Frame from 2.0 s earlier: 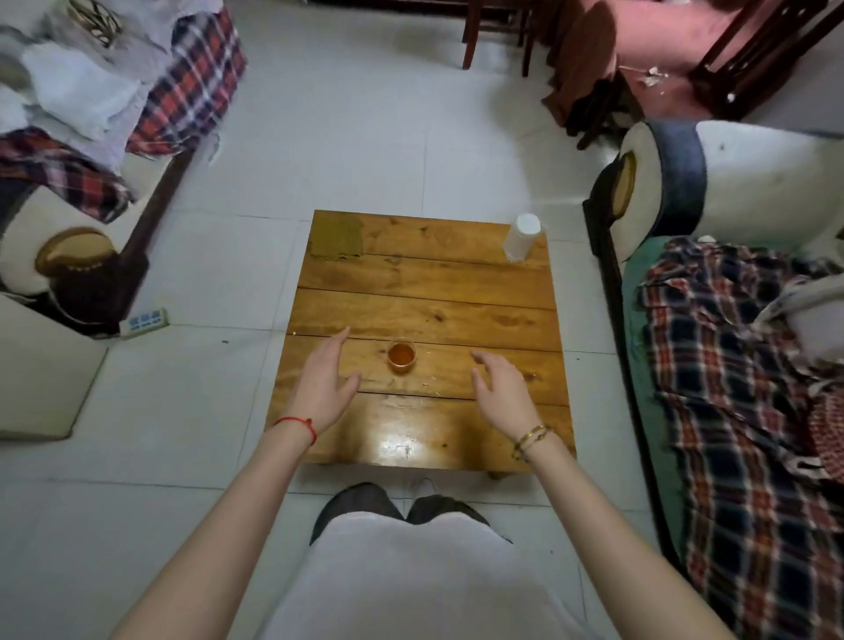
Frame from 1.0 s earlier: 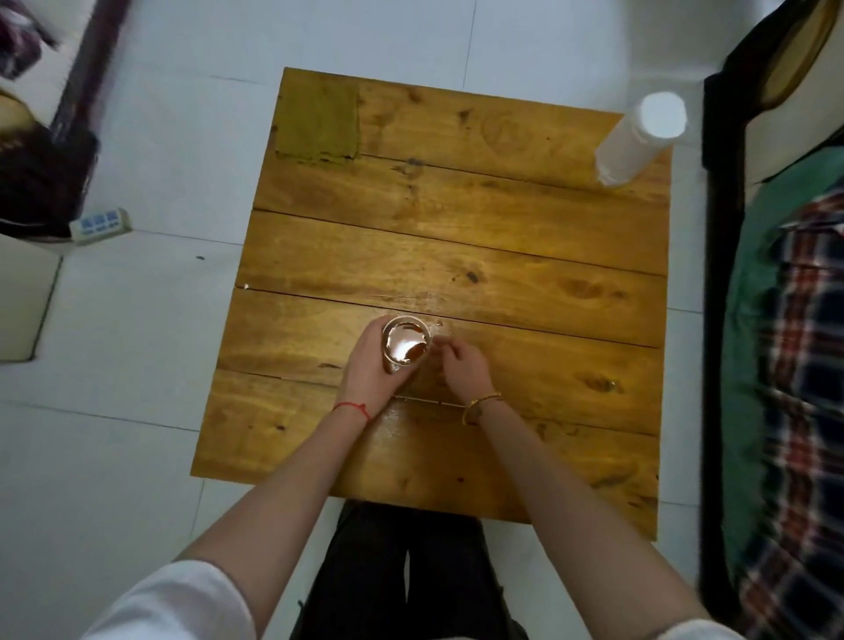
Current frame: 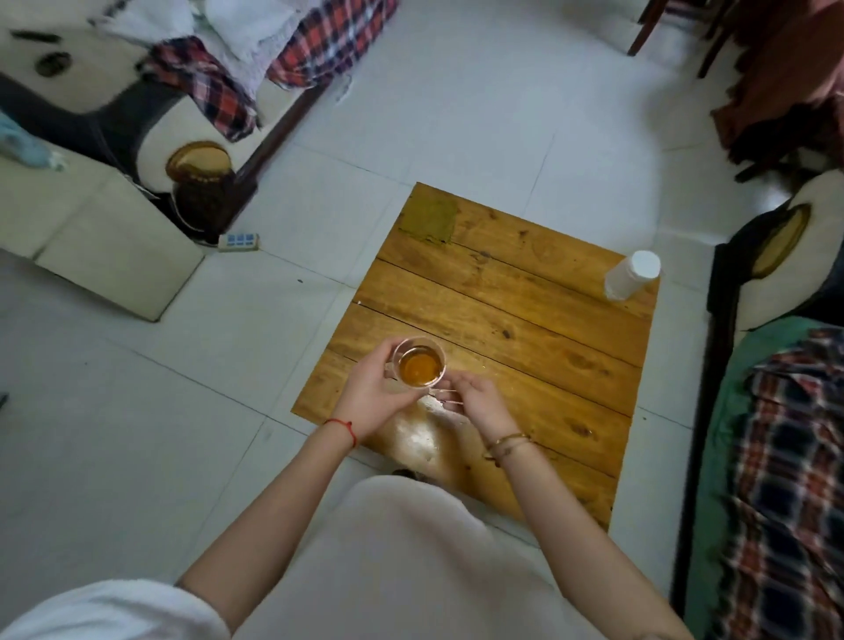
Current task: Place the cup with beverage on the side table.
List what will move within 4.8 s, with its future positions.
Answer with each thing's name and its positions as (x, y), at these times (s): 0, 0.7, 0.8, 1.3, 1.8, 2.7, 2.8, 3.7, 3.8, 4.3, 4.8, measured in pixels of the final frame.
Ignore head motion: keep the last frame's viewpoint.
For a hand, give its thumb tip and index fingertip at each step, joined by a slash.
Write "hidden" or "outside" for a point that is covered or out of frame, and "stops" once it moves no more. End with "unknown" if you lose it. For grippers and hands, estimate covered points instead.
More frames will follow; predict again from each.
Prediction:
glass cup of tea: (418, 364) (182, 411) (123, 414) outside outside outside outside outside outside outside outside
left hand: (431, 391)/(416, 343) (194, 436)/(150, 392) (133, 437)/(87, 395) outside outside outside outside outside outside outside outside
right hand: (456, 381)/(437, 380) (236, 404)/(220, 417) (181, 405)/(161, 420) outside outside outside outside outside outside outside outside/(7, 206)

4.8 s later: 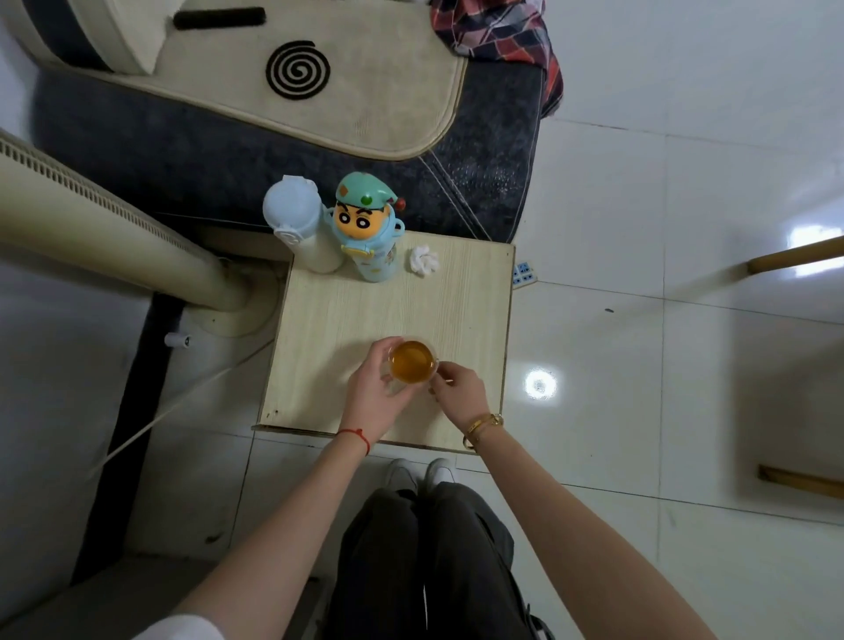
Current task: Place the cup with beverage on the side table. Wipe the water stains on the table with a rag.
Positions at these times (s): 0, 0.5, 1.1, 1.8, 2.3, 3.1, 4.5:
glass cup of tea: (411, 363) (411, 373) (410, 383) (410, 383) (410, 383) hidden hidden
left hand: (426, 381)/(404, 341) (425, 392)/(410, 349) (361, 435)/(353, 379) (476, 564)/(501, 469) outside outside outside
right hand: (432, 373)/(426, 375) (434, 384)/(427, 376) (464, 415)/(472, 383) outside/(801, 561) outside outside outside

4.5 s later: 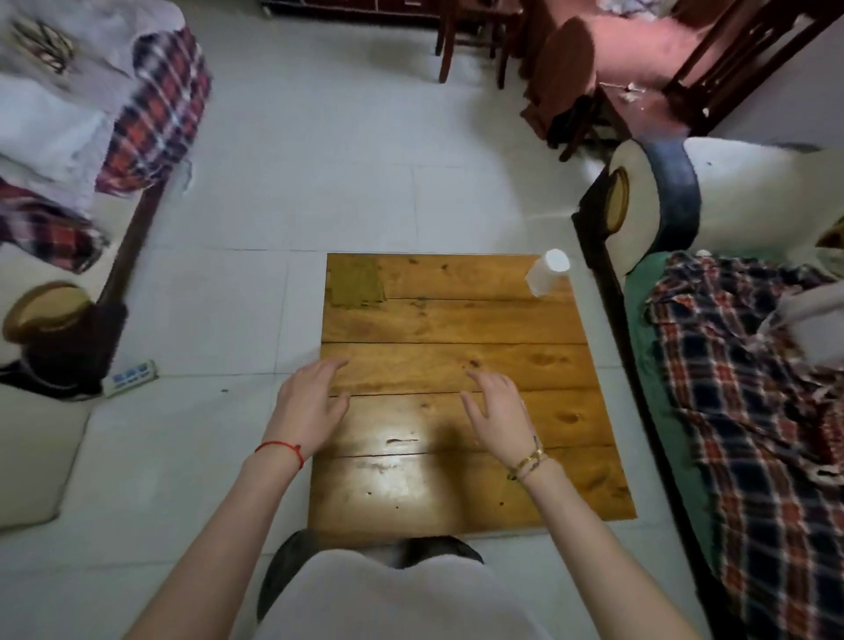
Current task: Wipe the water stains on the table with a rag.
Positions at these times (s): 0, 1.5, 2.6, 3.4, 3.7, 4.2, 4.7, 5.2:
olive-green rag: (355, 280) (356, 281) (496, 349) (515, 453) (512, 444) (493, 411) (477, 402) (452, 379)
left hand: (349, 391)/(347, 359) (339, 297)/(329, 298) (403, 374)/(398, 356) (444, 451)/(435, 424) (442, 432)/(433, 406) (430, 414)/(422, 391) (410, 401)/(403, 378) (407, 403)/(402, 378)
right hand: (466, 392)/(468, 370) (377, 291)/(381, 293) (505, 342)/(501, 341) (497, 482)/(498, 453) (498, 465)/(497, 438) (483, 425)/(485, 400) (463, 424)/(463, 399) (436, 402)/(437, 378)

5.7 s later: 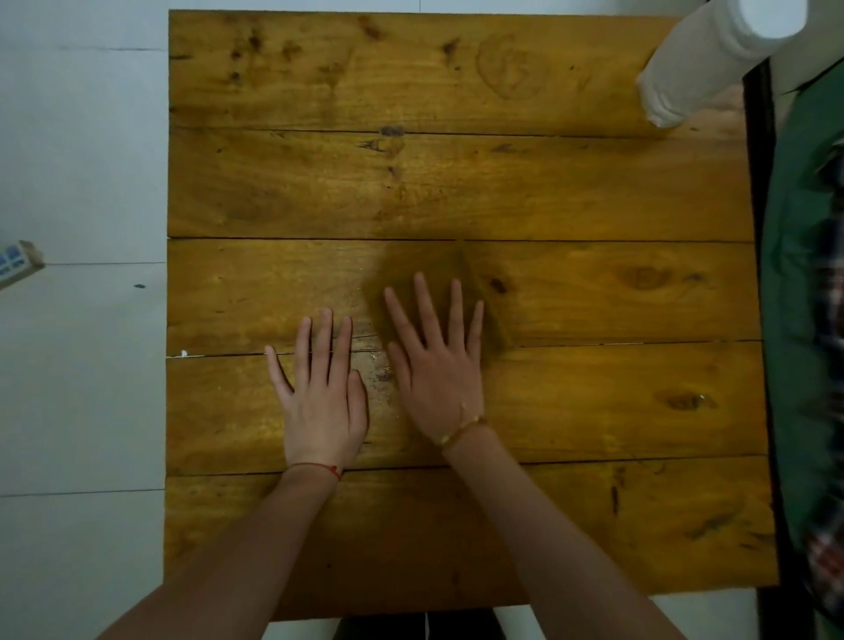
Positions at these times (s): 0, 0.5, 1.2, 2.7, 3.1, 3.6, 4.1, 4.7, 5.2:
olive-green rag: (437, 301) (488, 343) (465, 418) (550, 247) (481, 395) (518, 401) (488, 540) (492, 518) (478, 512)
left hand: (350, 370)/(340, 320) (351, 370)/(341, 321) (374, 427)/(358, 376) (366, 330)/(353, 279) (372, 333)/(352, 285) (395, 483)/(376, 429) (436, 571)/(422, 553) (465, 556)/(450, 558) (431, 524)/(437, 532)
right hand: (393, 342)/(401, 291) (442, 372)/(456, 321) (428, 462)/(429, 408) (509, 253)/(530, 208) (446, 435)/(450, 383) (473, 426)/(484, 375) (514, 545)/(518, 498) (544, 526)/(548, 529) (520, 513)/(521, 519)

